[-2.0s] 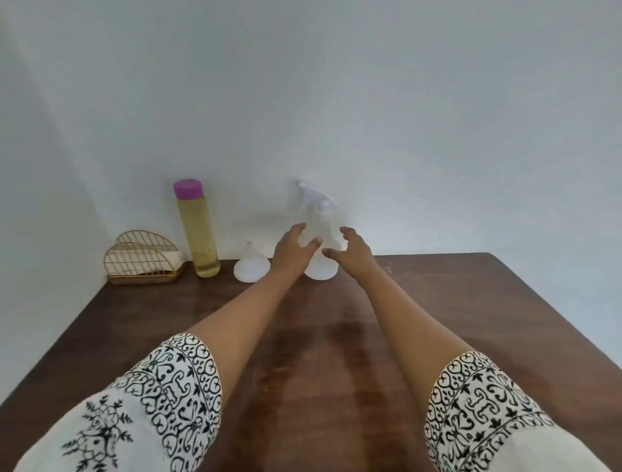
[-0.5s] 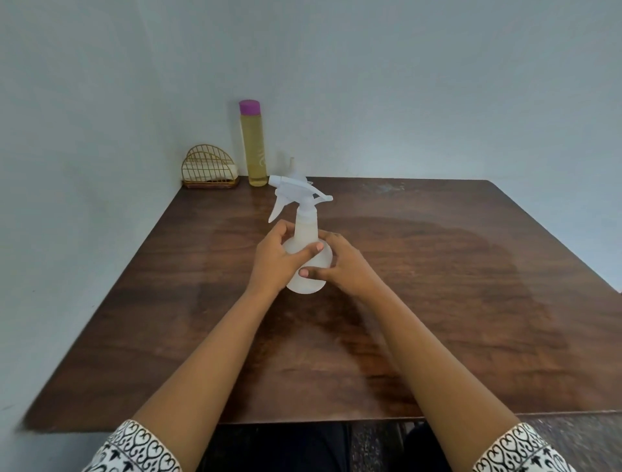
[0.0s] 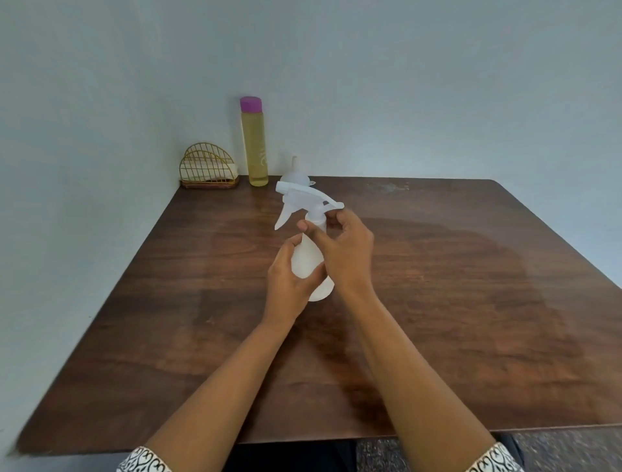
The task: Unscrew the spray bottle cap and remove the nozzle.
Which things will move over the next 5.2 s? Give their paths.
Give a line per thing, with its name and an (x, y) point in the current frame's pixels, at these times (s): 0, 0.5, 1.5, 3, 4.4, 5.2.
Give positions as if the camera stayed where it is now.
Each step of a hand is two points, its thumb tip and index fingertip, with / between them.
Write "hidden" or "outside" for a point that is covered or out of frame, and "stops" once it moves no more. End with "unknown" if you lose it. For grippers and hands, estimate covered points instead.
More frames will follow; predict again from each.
translucent white spray bottle body: (310, 263) (317, 263) (316, 263) (314, 262) (324, 256) (329, 253)
white trigger nozzle with tube: (309, 200) (312, 201) (313, 199) (315, 193) (346, 95) (417, 40)
left hand: (331, 261)/(308, 240) (329, 259)/(309, 234) (332, 260)/(315, 237) (333, 258)/(316, 234) (337, 259)/(321, 226) (339, 258)/(333, 224)
right hand: (297, 218)/(315, 214) (319, 219)/(308, 220) (309, 221)/(321, 212) (305, 217)/(331, 206) (333, 120)/(340, 122) (395, 52)/(388, 71)

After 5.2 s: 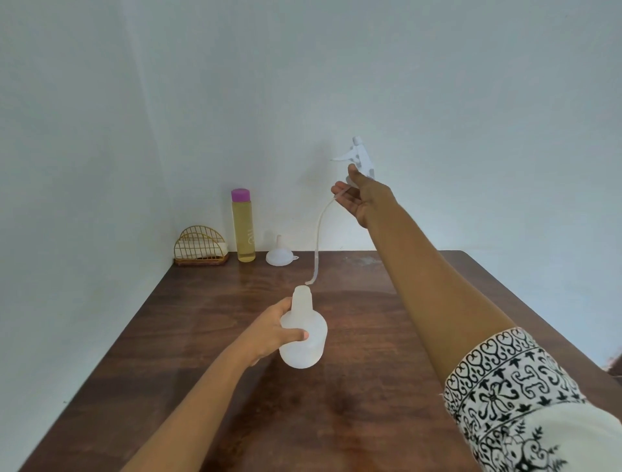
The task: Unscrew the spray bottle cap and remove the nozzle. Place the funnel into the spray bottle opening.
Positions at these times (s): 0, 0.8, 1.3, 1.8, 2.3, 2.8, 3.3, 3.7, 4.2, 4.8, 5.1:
translucent white spray bottle body: (303, 329) (305, 331) (306, 331) (304, 329) (285, 315) (284, 310) (284, 312) (299, 338) (309, 350) stops
white trigger nozzle with tube: (360, 161) (357, 295) (361, 316) (361, 320) stops
white plastic funnel: (280, 255) (280, 255) (280, 255) (280, 255) (280, 255) (278, 255) (293, 279) (313, 274) (314, 257) (305, 256) (307, 259)
left hand: (311, 334)/(307, 301) (310, 331)/(302, 302) (311, 331)/(303, 300) (311, 331)/(299, 298) (295, 320)/(283, 294) (295, 317)/(284, 292) (296, 319)/(284, 292) (310, 342)/(301, 310) (271, 249)/(289, 261) (272, 247)/(279, 242) (274, 249)/(280, 245)
right hand: (346, 167)/(343, 178) (351, 300)/(358, 309) (359, 318)/(376, 322) (363, 316)/(389, 306) (294, 261)/(303, 255) (272, 244)/(279, 234) (288, 270)/(294, 262) (321, 268)/(329, 261) (328, 274)/(340, 272) (322, 273)/(328, 229) (325, 273)/(323, 238)

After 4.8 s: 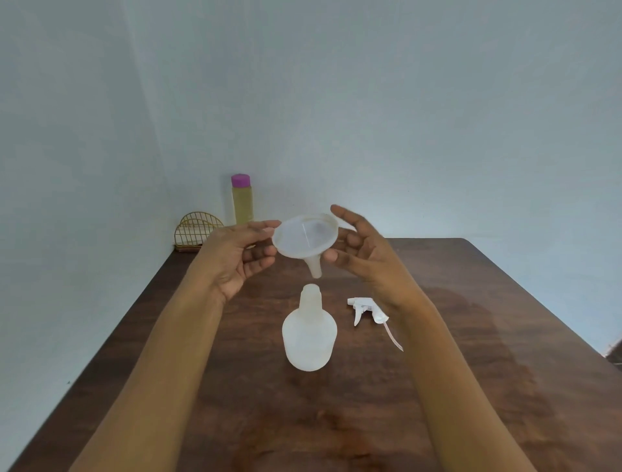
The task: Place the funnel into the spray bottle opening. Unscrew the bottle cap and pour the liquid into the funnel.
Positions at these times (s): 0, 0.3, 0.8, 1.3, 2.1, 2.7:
translucent white spray bottle body: (310, 333) (310, 333) (310, 333) (312, 332) (302, 312) (302, 312)
white plastic funnel: (306, 238) (308, 242) (311, 268) (311, 272) (314, 267) (314, 267)
left hand: (273, 230)/(280, 225) (275, 232)/(281, 228) (281, 260)/(287, 255) (320, 337)/(315, 297) (260, 300)/(252, 282) (190, 303)/(182, 288)
right hand: (324, 256)/(330, 212) (327, 256)/(324, 222) (331, 285)/(323, 253) (321, 276)/(308, 226) (299, 221)/(299, 202) (223, 240)/(249, 228)

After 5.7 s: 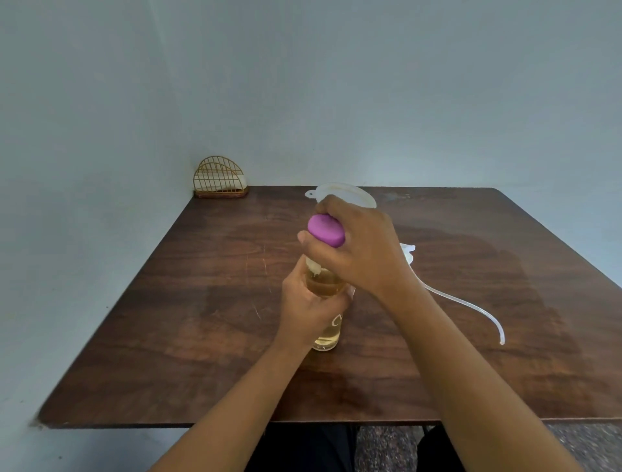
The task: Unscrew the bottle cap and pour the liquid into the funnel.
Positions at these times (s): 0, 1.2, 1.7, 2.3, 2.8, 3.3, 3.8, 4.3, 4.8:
tall clear bottle of yellow liquid: (326, 297) (326, 296) (327, 295) (325, 295) (325, 294) (328, 287) (331, 287) (348, 285) (345, 285)
pink-purple screw cap: (326, 230) (327, 228) (329, 228) (327, 226) (324, 226) (340, 197) (442, 236) (450, 279) (449, 279)
left hand: (352, 284)/(337, 245) (357, 282)/(337, 252) (356, 285)/(339, 254) (354, 285)/(337, 257) (355, 285)/(334, 256) (358, 286)/(335, 254) (366, 285)/(338, 255) (380, 283)/(355, 255) (377, 308)/(353, 268)
right hand: (294, 229)/(310, 221) (296, 233)/(321, 212) (297, 223)/(341, 197) (297, 229)/(329, 204) (288, 237)/(328, 199) (334, 215)/(307, 176) (428, 239)/(444, 224) (435, 291)/(452, 264) (343, 302)/(363, 239)

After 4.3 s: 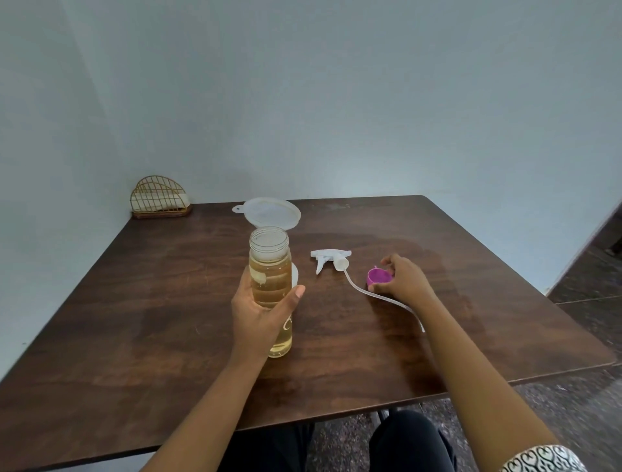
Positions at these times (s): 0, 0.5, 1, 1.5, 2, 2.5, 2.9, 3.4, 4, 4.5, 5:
white plastic funnel: (271, 213) (271, 213) (271, 213) (264, 203) (261, 198) stops
tall clear bottle of yellow liquid: (273, 292) (272, 292) (271, 291) (304, 281) (337, 223) (327, 207) (324, 217) (324, 204) (328, 202) (332, 200) (333, 199)
left hand: (302, 287)/(281, 263) (302, 310)/(281, 276) (212, 224)/(217, 215) (246, 200)/(252, 200) (243, 204)/(249, 197) stops
right hand: (367, 291)/(382, 265) (263, 307)/(285, 248) (245, 294)/(272, 256) (279, 281)/(306, 245) (316, 224)/(337, 192) (307, 208)/(321, 174) (303, 225)/(308, 183) (314, 217)/(301, 176) (321, 216)/(303, 175) stops

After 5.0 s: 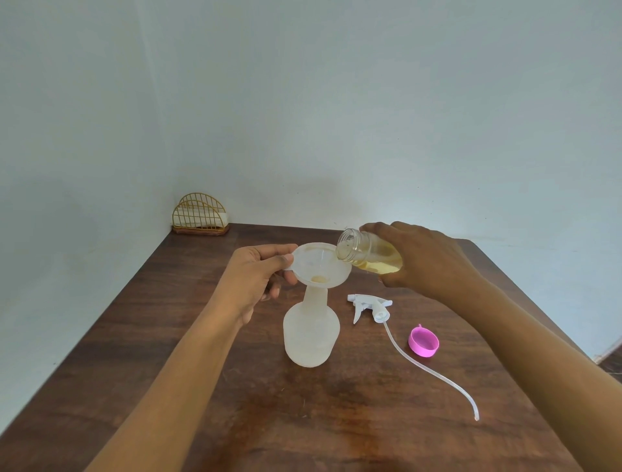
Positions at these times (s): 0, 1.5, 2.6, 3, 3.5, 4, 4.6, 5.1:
tall clear bottle of yellow liquid: (391, 258) (395, 253) (397, 250) stops
right hand: (377, 272)/(359, 222) (380, 266)/(358, 220) (380, 264)/(355, 221) (379, 262)/(354, 220) (380, 262)/(355, 218) (381, 260)/(355, 217) stops

